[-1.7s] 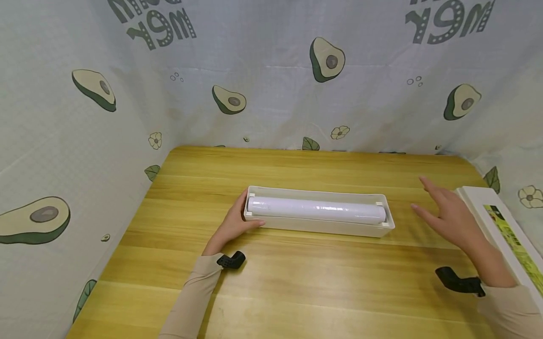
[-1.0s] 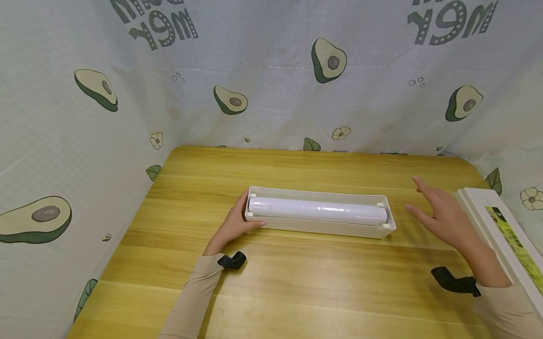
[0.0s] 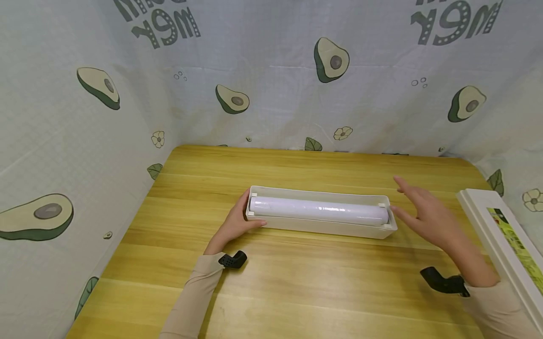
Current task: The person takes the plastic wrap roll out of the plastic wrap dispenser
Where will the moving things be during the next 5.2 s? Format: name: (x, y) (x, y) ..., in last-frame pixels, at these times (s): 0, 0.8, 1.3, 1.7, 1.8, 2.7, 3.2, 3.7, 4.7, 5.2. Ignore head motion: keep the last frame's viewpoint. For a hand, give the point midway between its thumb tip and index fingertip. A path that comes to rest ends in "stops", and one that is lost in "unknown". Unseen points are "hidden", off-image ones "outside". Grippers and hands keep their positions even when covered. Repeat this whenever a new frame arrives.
white plastic wrap roll: (319, 210) (319, 210) (319, 210) (319, 210) (319, 210) (314, 210) (316, 209) (319, 202) (344, 200) (357, 201)
right hand: (405, 193) (383, 200) (369, 205) (357, 208) (356, 208) (350, 212) (353, 210) (360, 207) (386, 211) (400, 213)

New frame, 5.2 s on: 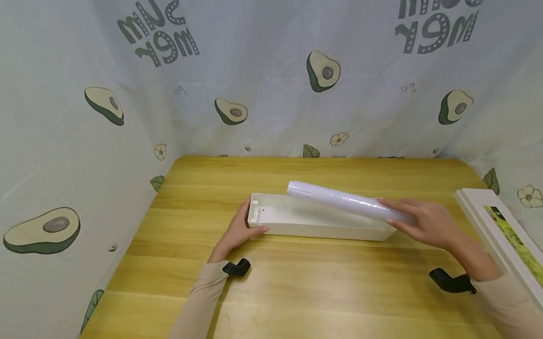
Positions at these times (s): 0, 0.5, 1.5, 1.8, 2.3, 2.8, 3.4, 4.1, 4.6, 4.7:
white plastic wrap roll: (353, 203) (363, 204) (385, 206) (390, 209) (399, 210) (408, 211) (417, 211) (435, 215) (439, 217) (441, 218)
right hand: (395, 213) (406, 217) (430, 224) (434, 228) (442, 229) (450, 228) (460, 231) (480, 237) (485, 240) (487, 240)

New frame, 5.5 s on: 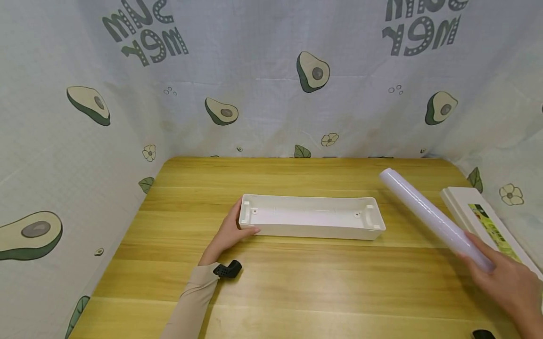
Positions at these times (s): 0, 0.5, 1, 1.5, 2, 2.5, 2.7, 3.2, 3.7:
white plastic wrap roll: (435, 218) (438, 221) (444, 221) (447, 220) (448, 217) (450, 221) stops
right hand: (479, 241) (482, 243) (487, 244) (490, 247) (493, 245) (492, 248) (488, 248) stops

